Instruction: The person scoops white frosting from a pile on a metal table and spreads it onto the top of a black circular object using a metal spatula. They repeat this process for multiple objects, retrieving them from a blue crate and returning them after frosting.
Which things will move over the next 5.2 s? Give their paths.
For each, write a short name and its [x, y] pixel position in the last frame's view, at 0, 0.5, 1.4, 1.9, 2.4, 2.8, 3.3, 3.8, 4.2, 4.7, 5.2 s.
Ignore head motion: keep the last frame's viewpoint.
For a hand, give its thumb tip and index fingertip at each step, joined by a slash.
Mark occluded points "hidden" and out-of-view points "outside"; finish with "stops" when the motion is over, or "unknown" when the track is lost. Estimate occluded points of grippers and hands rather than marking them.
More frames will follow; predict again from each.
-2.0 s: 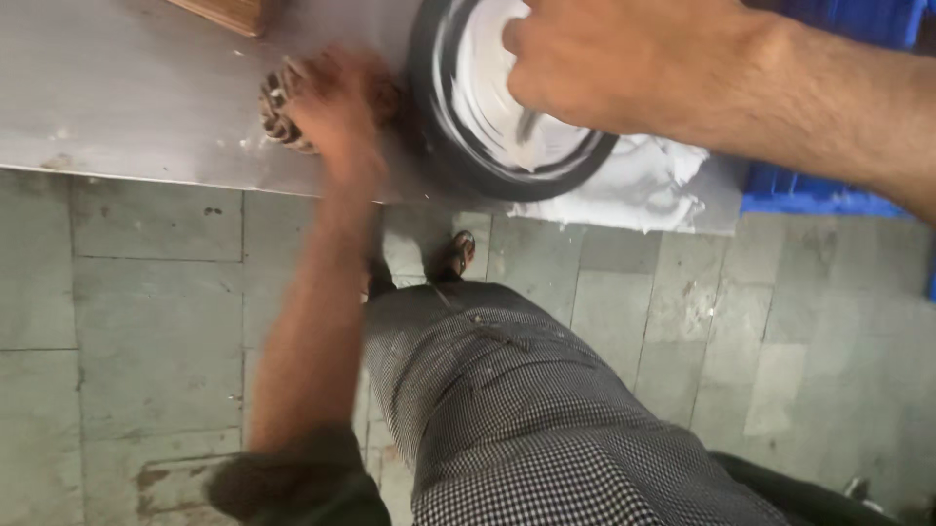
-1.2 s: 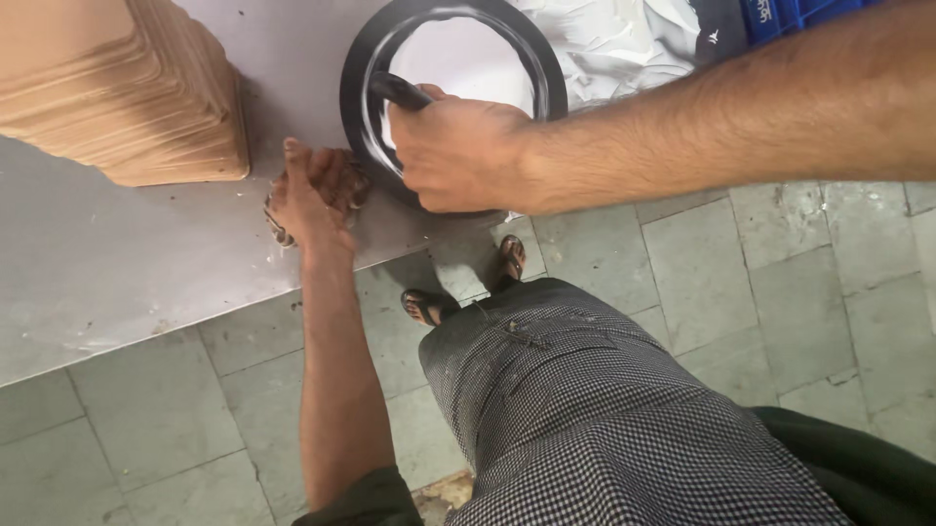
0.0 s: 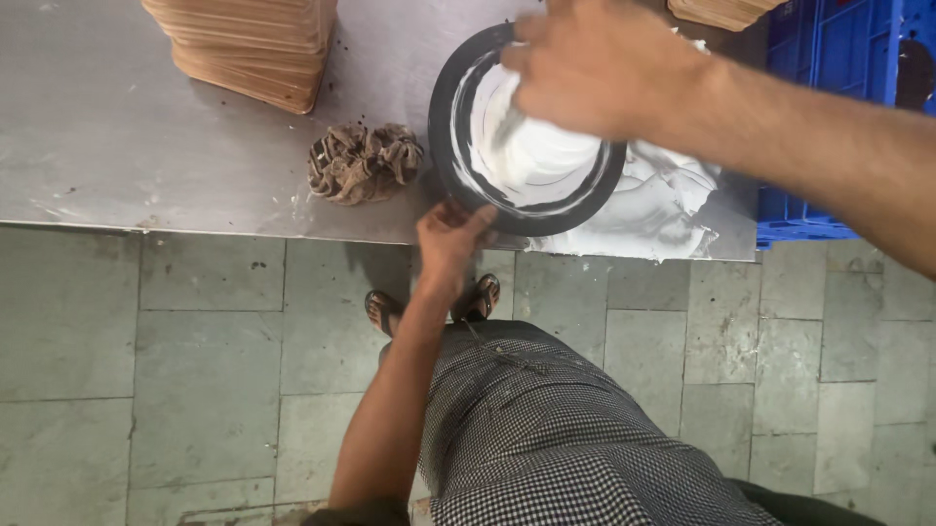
metal spatula with black handle: [512, 123] [507, 115] [521, 160] [496, 85] [622, 178] [583, 104] [505, 136] [510, 154] [506, 160] [512, 179] [509, 81]
black round cake turntable: [528, 129] [528, 129] [521, 133] [509, 137] stops
white frosted round cake: [537, 123] [537, 123] [526, 122] [522, 117] [510, 135] [518, 129] [525, 129] [522, 127] [519, 129] [516, 130] [519, 118]
left hand: [489, 207]/[475, 201] [490, 202]/[467, 197] [415, 127]/[402, 130] [360, 95]/[366, 105] [404, 147]/[401, 144] [438, 170]/[425, 164] [447, 178]/[435, 168] [459, 187]/[440, 182] [464, 191]/[447, 189] [381, 74]/[374, 80] [379, 106]/[384, 113]
right hand: [558, 89]/[555, 76] [556, 85]/[543, 72] [551, 117]/[556, 116] [524, 176]/[526, 165] [659, 164]/[668, 181] [669, 119]/[637, 101] [546, 100]/[552, 85] [551, 108]/[546, 97] [542, 114]/[531, 100] [548, 144]/[555, 134] [528, 178]/[537, 168]

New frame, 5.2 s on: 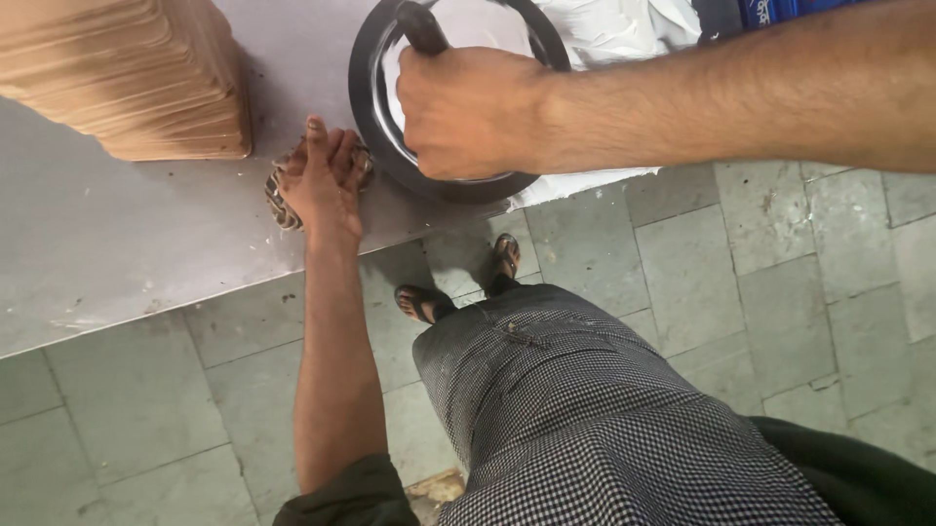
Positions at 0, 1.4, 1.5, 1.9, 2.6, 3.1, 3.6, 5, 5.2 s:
metal spatula with black handle: [421, 29] [446, 95] [458, 109] [449, 112] [429, 104] [448, 128] [414, 38] [639, 177] [562, 204]
black round cake turntable: [459, 91] [459, 90] [456, 92] [458, 90] [455, 90] [450, 97] [455, 96] [415, 107] [408, 111]
white frosted round cake: [462, 64] [467, 81] [464, 83] [465, 80] [462, 78] [454, 84] [459, 73] [403, 100] [395, 109]
left hand: [310, 111]/[323, 115] [407, 150]/[387, 143] [390, 130]/[370, 126] [414, 165]/[399, 166] [422, 168]/[407, 175] [327, 113]/[334, 131] [298, 112]/[308, 112] [359, 200]/[356, 197] [344, 220]/[350, 221]
right hand: [483, 129]/[490, 116] [473, 41]/[465, 32] [480, 42]/[470, 37] [461, 46]/[454, 37] [452, 45]/[445, 37] [472, 63]/[470, 56] [478, 123]/[477, 113] [647, 216]/[647, 185] [594, 235]/[585, 210]

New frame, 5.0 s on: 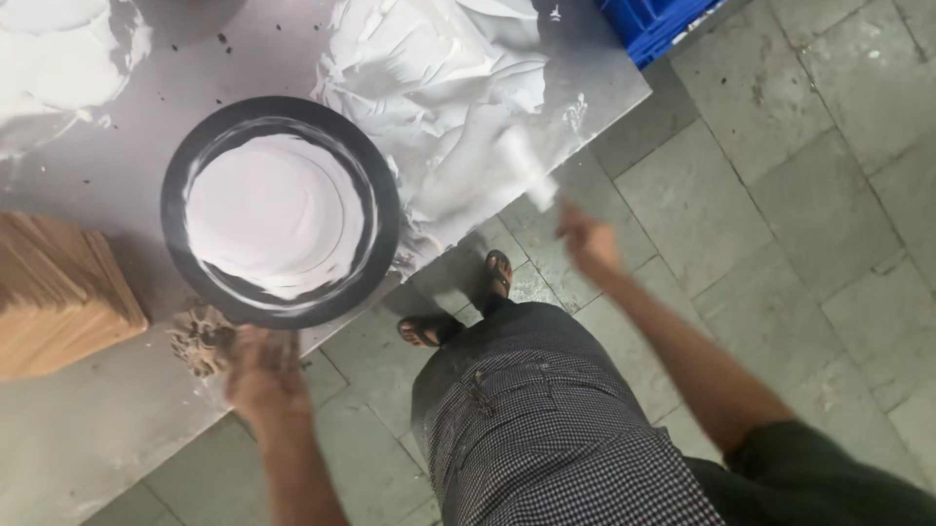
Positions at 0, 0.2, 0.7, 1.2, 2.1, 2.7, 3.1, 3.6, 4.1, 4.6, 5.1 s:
metal spatula with black handle: [538, 183] [474, 235] [531, 193] [417, 198] [493, 225] [483, 239] [491, 212] [503, 231] [330, 214] [291, 243] [311, 208]
white frosted round cake: [265, 212] [266, 219] [277, 210] [285, 204] [284, 196] [272, 206] [268, 222] [286, 218] stops
left hand: [254, 329]/[260, 319] [248, 354]/[270, 338] [317, 337]/[354, 320] [154, 196]/[198, 210] [303, 312]/[301, 300] [264, 324]/[263, 317] [258, 324]/[285, 303] [192, 254]/[207, 254] [273, 313]/[271, 305] [223, 334]/[284, 307] [223, 348]/[279, 314]
right hand: [563, 218]/[549, 188] [516, 255]/[501, 230] [537, 234]/[531, 198] [457, 249]/[450, 209] [518, 269]/[511, 226] [504, 264]/[495, 233] [502, 250]/[493, 215] [507, 268]/[507, 240] [384, 263]/[368, 250] [359, 255]/[320, 247] [361, 255]/[328, 243]

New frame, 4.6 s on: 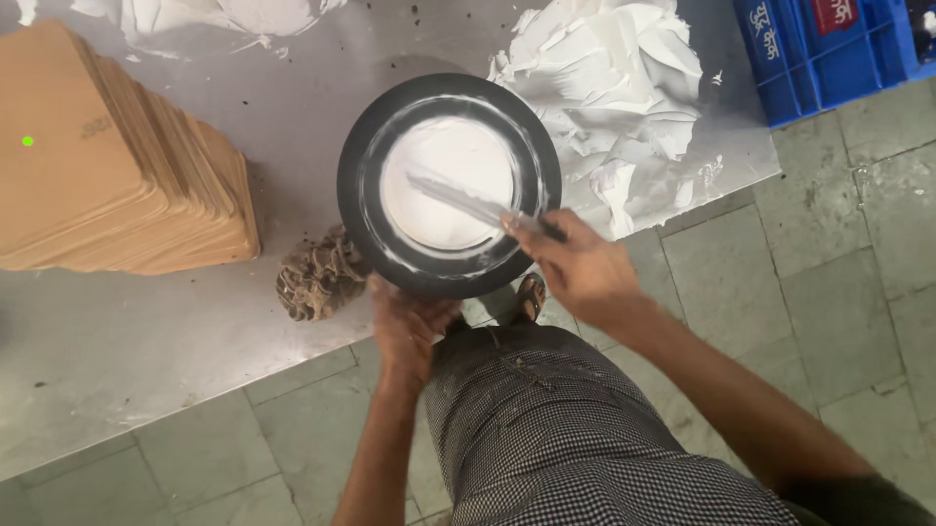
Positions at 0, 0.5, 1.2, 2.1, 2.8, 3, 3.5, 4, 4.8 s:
metal spatula with black handle: [486, 210] [522, 182] [528, 174] [504, 193] [520, 161] [490, 209] [573, 157] [565, 189] [529, 216]
left hand: [367, 281]/[416, 270] [360, 294]/[407, 276] [367, 291]/[409, 273] [377, 292]/[422, 276] [372, 291]/[419, 277] [329, 288]/[374, 264] [355, 163]/[363, 170] [525, 292]/[525, 263] [596, 316]/[550, 242]
right hand: [549, 241]/[515, 222] [551, 241]/[527, 221] [559, 244]/[542, 226] [556, 237]/[535, 221] [561, 229]/[531, 198] [551, 238]/[521, 216] [613, 238]/[601, 212] [609, 247]/[599, 219] [574, 259]/[557, 230]

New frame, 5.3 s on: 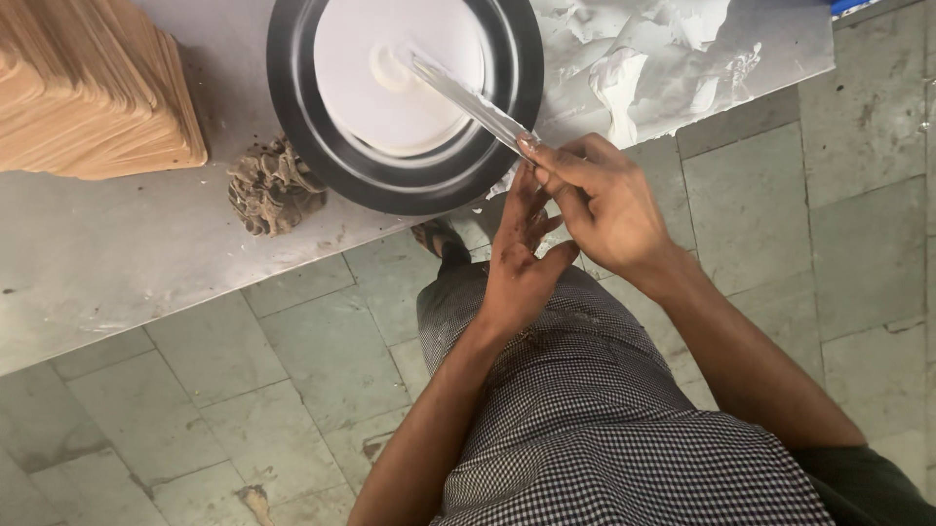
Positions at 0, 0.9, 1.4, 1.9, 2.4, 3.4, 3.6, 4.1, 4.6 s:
metal spatula with black handle: [491, 117] [487, 126] [485, 128] [482, 130] [478, 133] [691, 92] [682, 136] [573, 160] [753, 179]
white frosted round cake: [398, 64] [402, 68] [402, 67] [399, 69] [401, 73] [381, 53] [377, 49] [385, 48] [399, 44]
left hand: [572, 247]/[528, 157] [564, 246]/[524, 163] [554, 247]/[521, 165] [551, 244]/[518, 165] [546, 242]/[515, 165] [520, 263]/[509, 236] [510, 266]/[499, 242] [458, 221]/[446, 205] [526, 122]/[529, 112]
right hand: [548, 176]/[529, 138] [538, 180]/[520, 148] [541, 187]/[520, 152] [541, 190]/[517, 152] [535, 192]/[514, 155] [670, 124]/[691, 76] [660, 173]/[679, 129] [597, 177]/[578, 181] [751, 204]/[720, 220]

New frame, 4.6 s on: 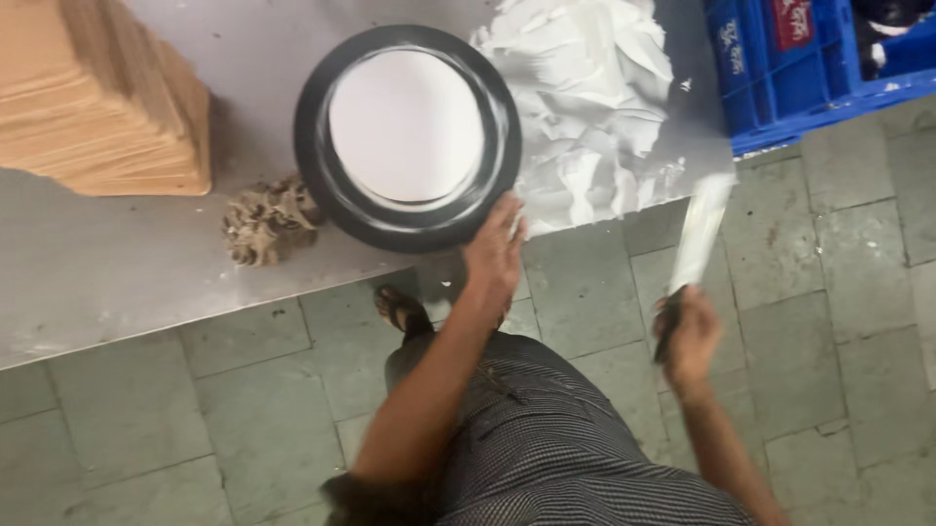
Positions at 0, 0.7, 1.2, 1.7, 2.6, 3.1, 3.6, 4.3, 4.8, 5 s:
metal spatula with black handle: [690, 263] [582, 127] [490, 194] [484, 200] [487, 200] [491, 201] [490, 199] [498, 197] [502, 203] [504, 204]
black round cake turntable: [408, 139] [409, 144] [418, 140] [428, 139] [427, 139] [426, 140] stops
white frosted round cake: [405, 126] [414, 132] [426, 124] [436, 124] [435, 124] [435, 124] [436, 126] [431, 123] stops
left hand: [506, 198]/[507, 193] [353, 250]/[417, 250] [315, 245]/[376, 207] [340, 250]/[406, 229] [360, 263]/[420, 247] [364, 265]/[422, 251] [369, 266]/[428, 250] stops
right hand: [690, 283]/[666, 296] [601, 205]/[600, 167] [540, 217]/[507, 199] [521, 224]/[482, 197] [513, 219]/[486, 196] [513, 215]/[490, 195] [512, 214]/[489, 193] [527, 213]/[499, 191] [531, 219]/[507, 197] [532, 219]/[512, 198]

